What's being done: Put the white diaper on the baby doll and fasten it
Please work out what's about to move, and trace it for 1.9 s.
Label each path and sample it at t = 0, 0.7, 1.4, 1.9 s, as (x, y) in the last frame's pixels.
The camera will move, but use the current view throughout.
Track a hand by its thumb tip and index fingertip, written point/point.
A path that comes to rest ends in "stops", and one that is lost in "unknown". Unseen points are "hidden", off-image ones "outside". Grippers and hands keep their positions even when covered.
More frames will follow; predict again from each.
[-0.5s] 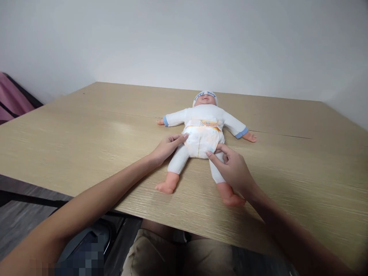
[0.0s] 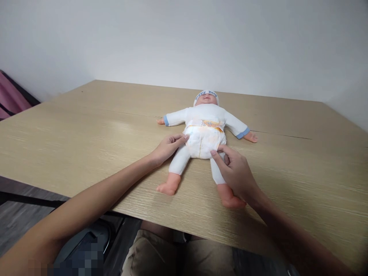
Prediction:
left hand: (191, 135)/(190, 144) (191, 135)/(189, 145) (190, 136)/(188, 142) (183, 124)/(178, 114)
right hand: (213, 149)/(214, 157) (209, 151)/(214, 155) (216, 148)/(218, 151) (229, 130)/(235, 119)

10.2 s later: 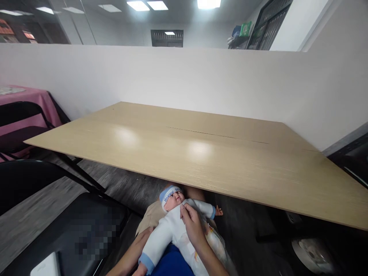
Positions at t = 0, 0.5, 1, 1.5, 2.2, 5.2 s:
baby doll in white outfit: (187, 234) (182, 241) (186, 238) (186, 237) (185, 239) (168, 252)
white diaper: (212, 245) (199, 259) (202, 251) (204, 247) (203, 252) hidden
left hand: (160, 224)/(162, 230) (153, 267)/(155, 248) (190, 244)/(194, 232) (198, 241)/(198, 237) (196, 235)/(196, 230) outside/(200, 251)
right hand: (181, 203)/(183, 216) (196, 207)/(196, 219) (195, 220)/(193, 222) (201, 205)/(201, 208) (195, 216)/(191, 220) unknown

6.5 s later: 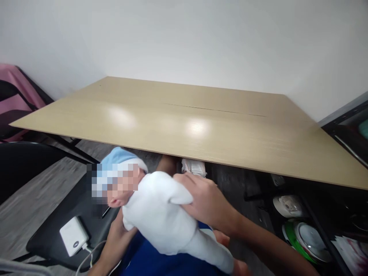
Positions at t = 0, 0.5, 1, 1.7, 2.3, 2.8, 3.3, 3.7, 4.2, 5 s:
baby doll in white outfit: (168, 219) (204, 179) (200, 157) (197, 119) (200, 109) (199, 104) stops
left hand: (142, 217)/(137, 203) (174, 160)/(171, 154) (172, 141)/(170, 137) (179, 111)/(175, 107) (178, 104)/(175, 99) (175, 103)/(173, 96) (168, 99)/(168, 102) stops
right hand: (178, 193)/(173, 184) (233, 161)/(233, 156) (224, 146)/(225, 145) (214, 115)/(217, 113) (217, 109)/(220, 107) (219, 108)/(223, 103) (229, 108)/(230, 108) (230, 109)/(231, 110) (226, 111)/(228, 111) (231, 108)/(231, 110)

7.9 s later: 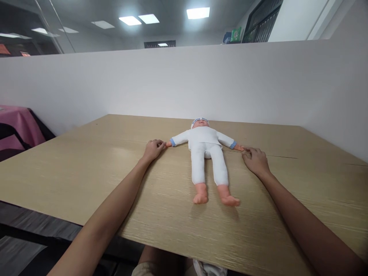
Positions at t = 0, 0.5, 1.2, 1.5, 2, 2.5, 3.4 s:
left hand: (165, 142)/(164, 145) (164, 142)/(163, 144) (164, 142)/(163, 144) (169, 144)/(166, 140) (175, 142)/(171, 137) (172, 144)/(169, 139) outside
right hand: (244, 152)/(243, 149) (244, 153)/(243, 150) (242, 154)/(242, 151) (238, 151)/(244, 143) (226, 147)/(232, 144) (230, 149)/(235, 142) outside

